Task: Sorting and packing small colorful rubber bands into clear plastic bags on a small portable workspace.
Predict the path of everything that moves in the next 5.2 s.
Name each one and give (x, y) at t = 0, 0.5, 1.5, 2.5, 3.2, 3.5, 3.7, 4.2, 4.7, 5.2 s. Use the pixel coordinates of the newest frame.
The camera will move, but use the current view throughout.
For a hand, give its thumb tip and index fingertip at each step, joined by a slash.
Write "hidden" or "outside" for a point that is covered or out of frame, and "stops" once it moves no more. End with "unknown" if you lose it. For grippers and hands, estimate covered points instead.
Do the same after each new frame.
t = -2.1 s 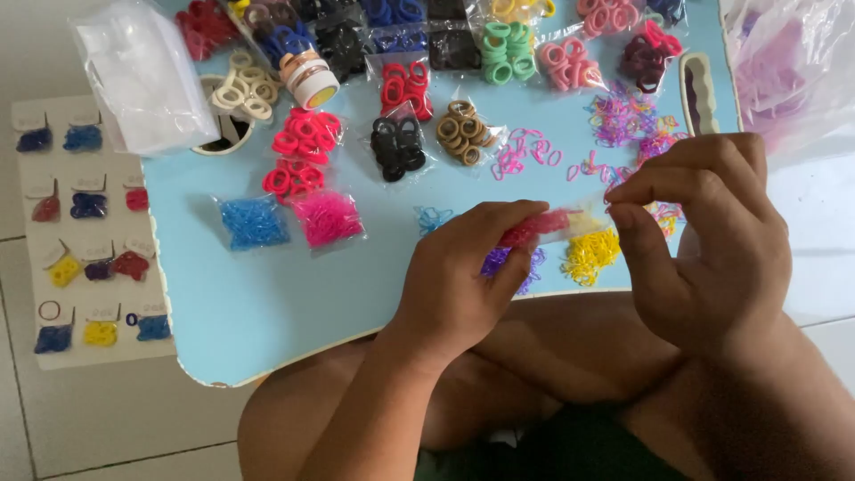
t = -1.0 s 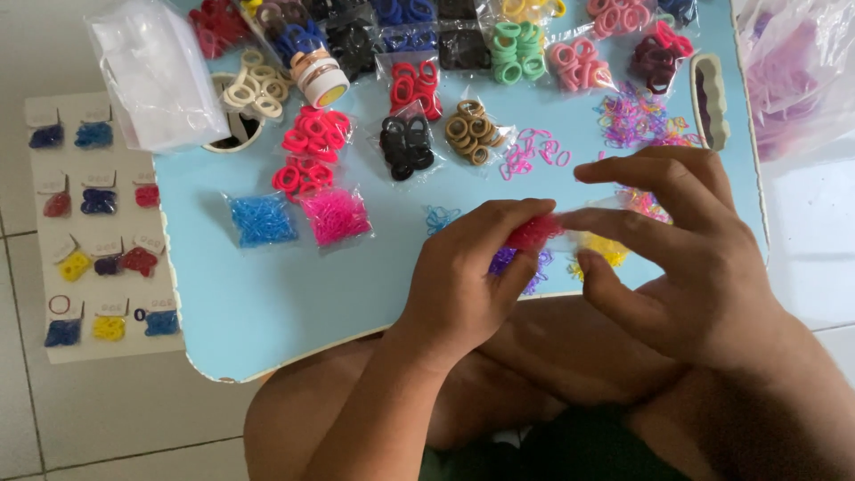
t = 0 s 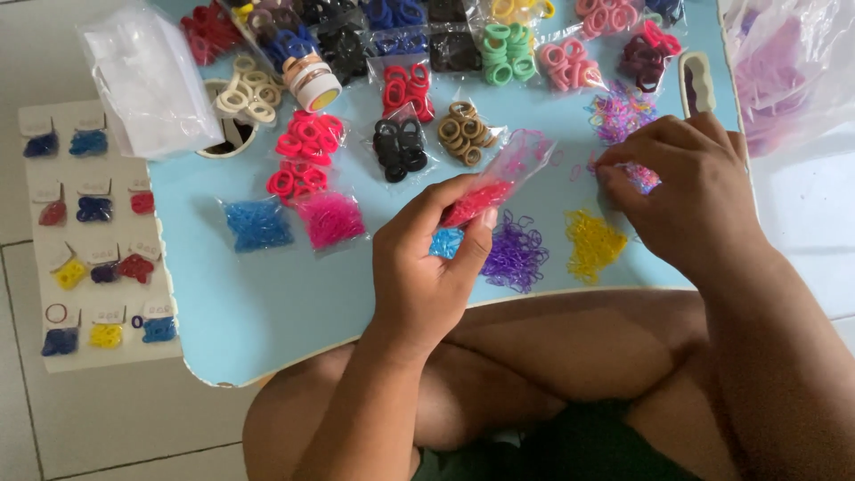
clear plastic bag of red rubber bands: (494, 188) (492, 190) (491, 187) (547, 221) (537, 209) (538, 209) (541, 211) (540, 213) (539, 211) (550, 225)
left hand: (483, 212)/(483, 180) (486, 213)/(485, 178) (486, 209)/(489, 183) (516, 233)/(532, 205) (506, 227)/(520, 197) (508, 228)/(520, 198) (509, 228)/(524, 197) (505, 230)/(523, 199) (505, 231)/(523, 198) (519, 240)/(539, 208)
right hand: (607, 171)/(602, 165) (650, 176)/(649, 163) (648, 160)/(644, 168) (684, 183)/(680, 182) (637, 174)/(648, 175) (658, 177)/(669, 176) (668, 175)/(672, 175) (670, 172)/(681, 173) (668, 172)/(678, 169) (658, 203)/(657, 201)

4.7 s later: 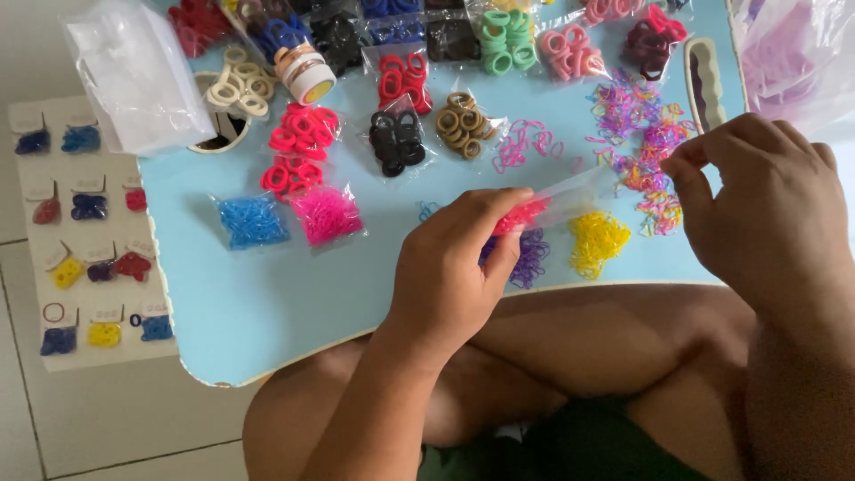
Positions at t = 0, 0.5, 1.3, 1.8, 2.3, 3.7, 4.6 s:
clear plastic bag of red rubber bands: (542, 206) (553, 220) (522, 197) (523, 197) (522, 198) (532, 200) (552, 215)
left hand: (507, 227)/(525, 192) (521, 236)/(541, 202) (496, 219)/(509, 183) (496, 219)/(509, 183) (498, 220)/(510, 185) (505, 223)/(518, 191) (523, 232)/(540, 203)
right hand: (674, 165)/(685, 161) (666, 197)/(665, 194) (648, 203)/(647, 177) (673, 161)/(664, 154) (646, 181)/(642, 167) (666, 149)/(666, 145) (645, 150)/(646, 133)

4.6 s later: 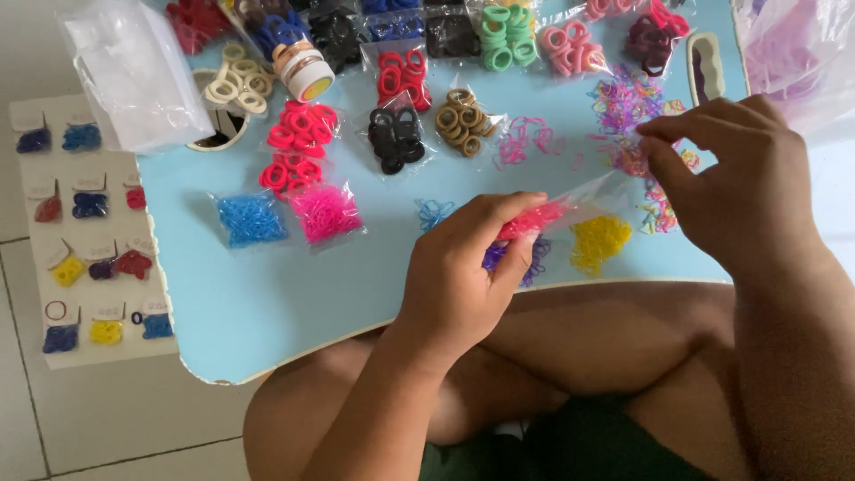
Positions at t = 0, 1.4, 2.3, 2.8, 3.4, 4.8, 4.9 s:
clear plastic bag of red rubber bands: (550, 211) (554, 217) (541, 202) stops
left hand: (521, 228)/(538, 199) (518, 234)/(541, 199) (513, 226)/(528, 190) stops
right hand: (645, 145)/(646, 128) (672, 182)/(677, 166) (611, 173)/(608, 166) (627, 197)/(588, 195) (652, 179)/(611, 170) (658, 190)/(619, 181) (657, 185)/(608, 178)

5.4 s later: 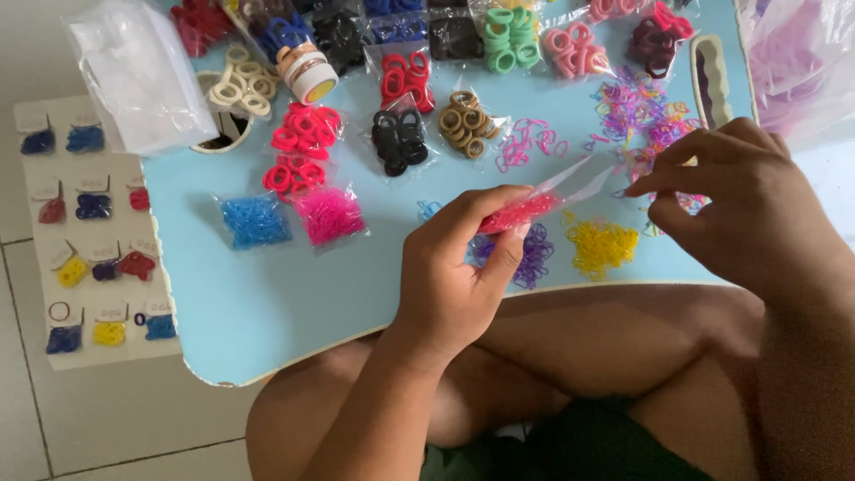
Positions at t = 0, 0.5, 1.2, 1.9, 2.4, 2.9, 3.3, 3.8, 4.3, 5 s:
clear plastic bag of red rubber bands: (538, 202) (537, 201) (483, 180) (483, 180) (483, 181) (483, 181) (487, 181) (488, 181) (486, 182) (503, 188)
left hand: (514, 223)/(528, 193) (514, 223)/(528, 193) (473, 201)/(479, 170) (475, 202)/(482, 177) (475, 201)/(482, 172) (474, 199)/(482, 173) (477, 201)/(484, 172) (482, 198)/(489, 172) (478, 201)/(484, 171) (500, 208)/(515, 187)
right hand: (654, 196)/(629, 190) (641, 166)/(600, 158) (607, 168)/(608, 169) (625, 169)/(591, 143) (613, 189)/(571, 164) (693, 172)/(641, 157) (617, 185)/(564, 170) (688, 197)/(640, 183) (666, 179)/(618, 159) (615, 174)/(579, 160)

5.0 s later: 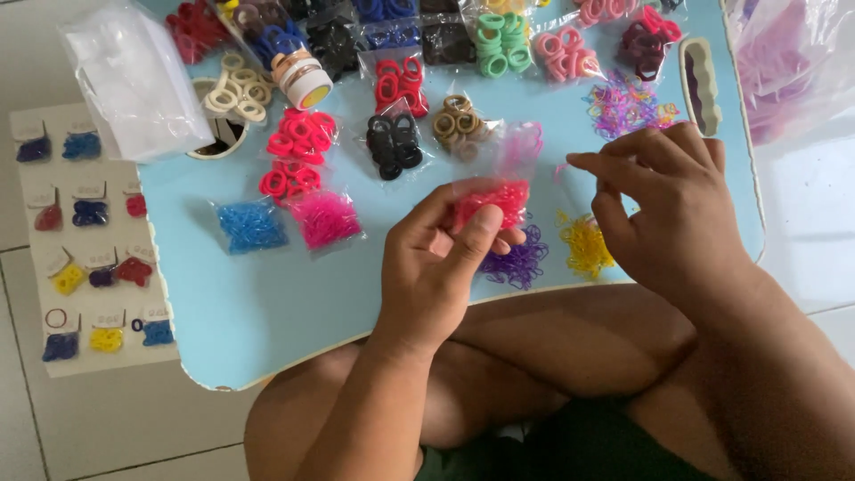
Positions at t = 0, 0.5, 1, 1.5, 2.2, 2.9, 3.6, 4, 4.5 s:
clear plastic bag of red rubber bands: (494, 191) (549, 239) (451, 173) (457, 173) stops
left hand: (492, 211)/(507, 189) (563, 260)/(567, 224) (454, 203)/(453, 170) (460, 201)/(463, 170) stops
right hand: (606, 176)/(571, 162) (580, 229)/(565, 221) (620, 194)/(578, 169) (606, 167)/(569, 153) (580, 184)/(540, 155) (733, 149)/(681, 122) (695, 130)/(685, 125) (682, 141)/(675, 136) (657, 153)/(651, 136)

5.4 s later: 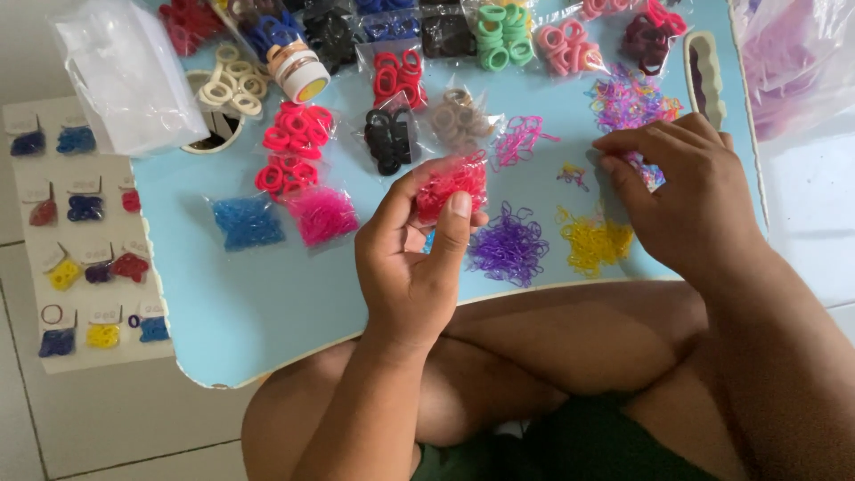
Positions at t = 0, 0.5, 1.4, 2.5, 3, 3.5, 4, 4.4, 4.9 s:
clear plastic bag of red rubber bands: (453, 171) (458, 173) (551, 214) (531, 198) stops
left hand: (462, 202)/(457, 169) (467, 200)/(466, 170) (527, 235)/(536, 197) (515, 223)/(517, 185) stops
right hand: (606, 162)/(601, 148) (594, 170)/(591, 167) (647, 171)/(655, 175) (595, 196)/(589, 206) (618, 171)/(595, 154) (612, 185)/(598, 173) (613, 179)/(600, 157) (595, 181)/(604, 173) (636, 163)/(636, 159)

